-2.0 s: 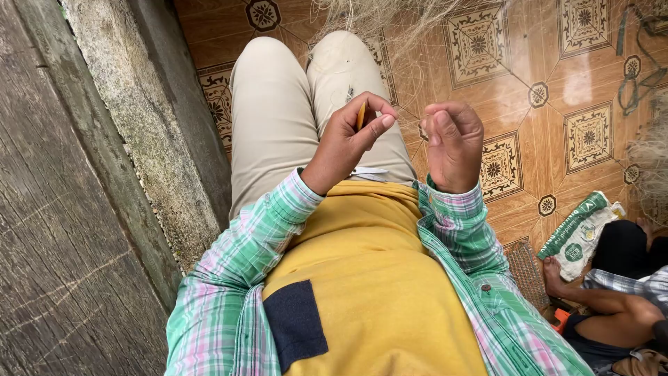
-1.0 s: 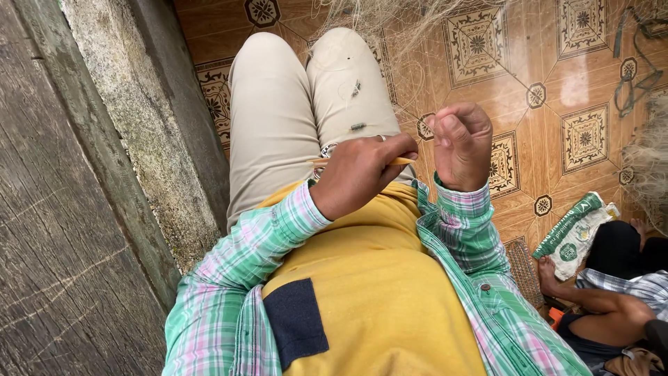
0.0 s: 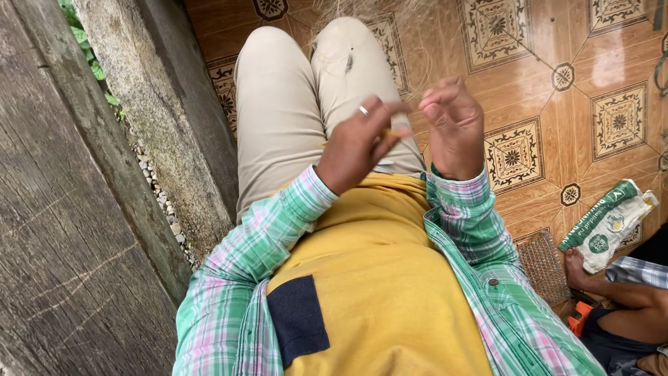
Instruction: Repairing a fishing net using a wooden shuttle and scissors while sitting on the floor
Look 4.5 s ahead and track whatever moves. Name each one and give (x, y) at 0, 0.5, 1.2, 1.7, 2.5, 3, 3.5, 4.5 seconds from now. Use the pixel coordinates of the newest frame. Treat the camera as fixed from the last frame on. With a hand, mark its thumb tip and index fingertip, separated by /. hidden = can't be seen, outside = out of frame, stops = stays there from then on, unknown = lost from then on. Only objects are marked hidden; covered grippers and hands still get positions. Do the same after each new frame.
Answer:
orange wooden netting shuttle: (384, 137) (300, 100) (335, 113) stops
scissors with purple and white handles: (376, 169) (376, 169) (351, 165) (344, 162) (350, 149) (360, 147) (358, 147) (354, 151)
pale nylon fishing net: (386, 10) (387, 29) (391, 5) outside outside outside (403, 2) (397, 3)
left hand: (405, 132)/(410, 109) (313, 78)/(311, 72) (336, 161)/(343, 153) (326, 163)/(341, 149) (336, 165)/(347, 134) (342, 160)/(357, 133) (336, 159)/(354, 139) (330, 160)/(347, 144)
right hand: (429, 106)/(427, 106) (375, 105)/(382, 103) (378, 108)/(383, 109) (402, 106)/(403, 106) (405, 127)/(407, 125) (395, 140)/(406, 138) (394, 149)/(407, 144) (392, 152)/(403, 145)

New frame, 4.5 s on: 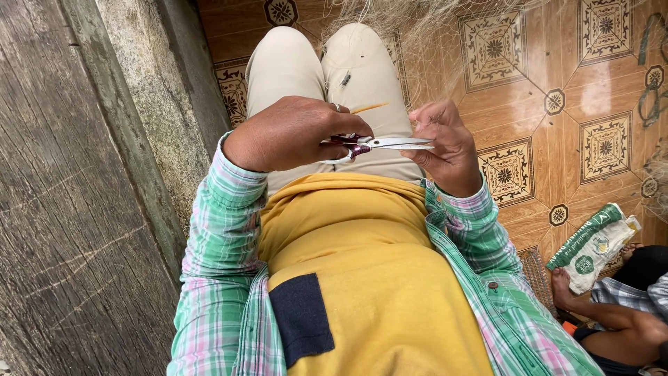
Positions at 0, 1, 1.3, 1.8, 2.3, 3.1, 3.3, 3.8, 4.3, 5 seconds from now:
orange wooden netting shuttle: (353, 112) (353, 112) (353, 112) (356, 101) (340, 99) (291, 21) (360, 45) (463, 128) (418, 130) (384, 98)
scissors with purple and white handles: (372, 143) (369, 163) (351, 174) (351, 168) stops
pale nylon fishing net: (415, 13) (411, 13) (407, 8) (404, 8) (401, 2) (399, 9) (410, 12) (421, 16) (413, 17) (411, 2)
left hand: (343, 154)/(360, 140) (343, 170)/(351, 158) (341, 170)/(343, 168) (358, 117)/(352, 101) (338, 110)/(336, 98) (269, 37)/(275, 30) (316, 55)/(330, 50) (393, 131)/(410, 115) (375, 131)/(391, 124) (372, 107)/(380, 87)
right hand: (401, 152)/(411, 146) (404, 144)/(408, 142) (413, 124)/(415, 124) (412, 122)/(415, 119) (452, 90)/(457, 89) (470, 96)/(467, 98) (462, 110)/(449, 102) (425, 128)/(425, 126) (432, 131)/(423, 134) (436, 97)/(428, 103)

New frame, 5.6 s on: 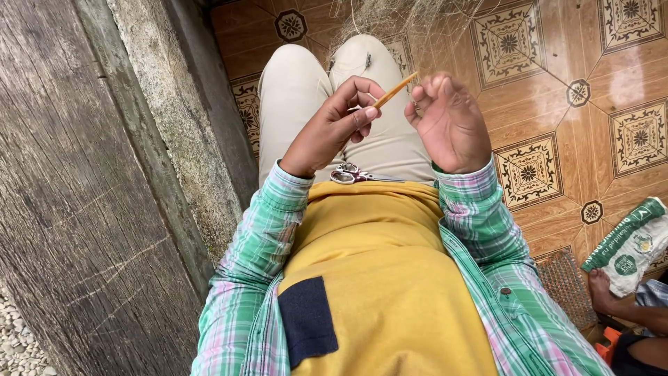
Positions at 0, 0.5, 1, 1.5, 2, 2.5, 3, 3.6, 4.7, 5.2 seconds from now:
orange wooden netting shuttle: (378, 104) (379, 110) (379, 117) (374, 108) (361, 110) (336, 114) (345, 98) (364, 111) (364, 100) (328, 90)
pale nylon fishing net: (405, 15) (405, 16) (400, 19) (397, 19) (400, 32) (402, 33) (406, 34) (408, 34) (405, 29) (399, 31)
left hand: (374, 110)/(380, 93) (380, 121)/(383, 106) (381, 126)/(383, 113) (375, 117)/(376, 99) (358, 109)/(364, 104) (331, 115)/(333, 109) (340, 97)/(347, 93) (365, 111)/(369, 103) (366, 104)/(367, 96) (330, 90)/(337, 85)
right hand: (447, 82)/(437, 84) (447, 81)/(439, 87) (446, 81)/(439, 88) (454, 91)/(447, 94) (440, 84)/(437, 87) (420, 101)/(439, 95) (382, 95)/(390, 90) (401, 85)/(408, 91) (398, 87)/(400, 91) (398, 103)/(404, 108)

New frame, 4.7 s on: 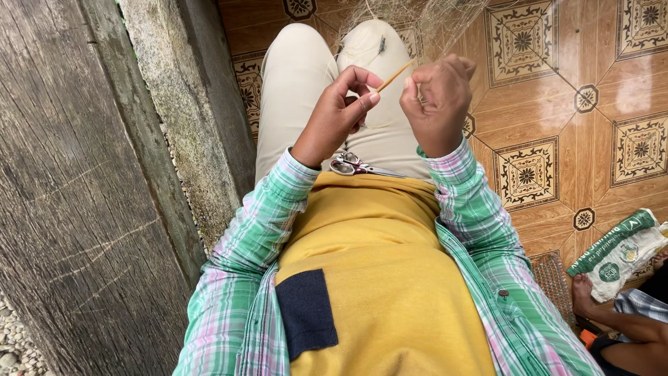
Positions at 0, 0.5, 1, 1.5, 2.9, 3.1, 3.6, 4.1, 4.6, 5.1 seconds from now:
orange wooden netting shuttle: (376, 91) (339, 77) (346, 84) (400, 35) (377, 96) (385, 88) (400, 86) (359, 78) (315, 75) (330, 78)
pale nylon fishing net: (428, 19) (421, 19) (419, 21) (427, 14) (409, 23) (413, 22) (422, 20) (423, 21) (403, 14) (396, 9)
left hand: (378, 96)/(379, 87) (341, 78)/(350, 73) (376, 89)/(375, 96) (424, 64)/(422, 4) (401, 98)/(407, 104) (415, 86)/(416, 93) (433, 96)/(428, 95) (380, 75)/(379, 80) (334, 62)/(332, 70) (347, 69)/(346, 76)
right hand: (414, 81)/(415, 85) (411, 98)/(417, 104) (461, 143)/(472, 124) (476, 173)/(484, 141) (488, 160)/(486, 134) (480, 165)/(478, 140) (478, 163)/(475, 144) (500, 128)/(495, 124) (500, 106)/(495, 100) (494, 106)/(491, 106)

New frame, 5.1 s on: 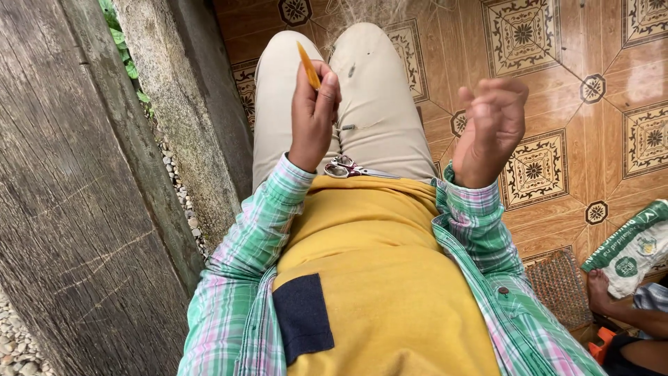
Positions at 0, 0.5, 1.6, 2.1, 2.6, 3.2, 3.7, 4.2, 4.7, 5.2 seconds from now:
orange wooden netting shuttle: (315, 84) (326, 103) (341, 101) (362, 111) (343, 107) (319, 93) (339, 99) (356, 135) (356, 138) (352, 145)
pale nylon fishing net: (376, 13) (385, 4) (406, 19) (417, 31) (410, 37) (416, 26) (409, 31) (413, 31) (413, 36) (419, 49)
left hand: (331, 74)/(331, 81) (341, 93)/(340, 100) (358, 95)/(361, 99) (383, 104)/(381, 95) (365, 95)/(363, 101) (352, 82)/(342, 62) (359, 92)/(364, 78) (385, 116)/(383, 102) (374, 109)/(377, 107) (338, 154)/(346, 156)
right hand: (480, 103)/(478, 104) (396, 45)/(392, 6) (427, 113)/(426, 108) (433, 109)/(434, 87) (422, 116)/(419, 116) (406, 109)/(404, 109) (413, 101)/(412, 101) (400, 105)/(399, 105) (392, 108)/(389, 108) (406, 82)/(409, 87)

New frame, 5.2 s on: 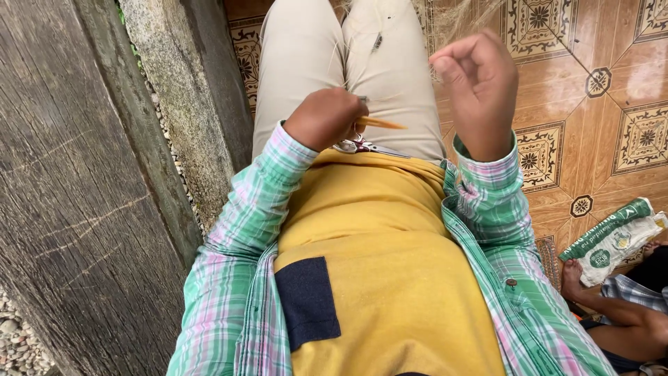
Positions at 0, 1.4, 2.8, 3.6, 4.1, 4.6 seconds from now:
orange wooden netting shuttle: (362, 120) (393, 95) (395, 99) (398, 101) (398, 100) (382, 100)
scissors with purple and white handles: (364, 146) (410, 72) (414, 77) (410, 81) (410, 81) (409, 86)
pale nylon fishing net: (459, 15) outside outside outside stops
left hand: (347, 129)/(354, 131) (386, 98)/(396, 63) (392, 104)/(411, 77) (400, 98)/(408, 69) (401, 97)/(408, 70) (398, 99)/(409, 85)
right hand: (439, 52)/(440, 58) (458, 36)/(455, 38) (462, 48)/(458, 51) (467, 63)/(457, 61) (463, 61)/(458, 65) (470, 44)/(467, 50)

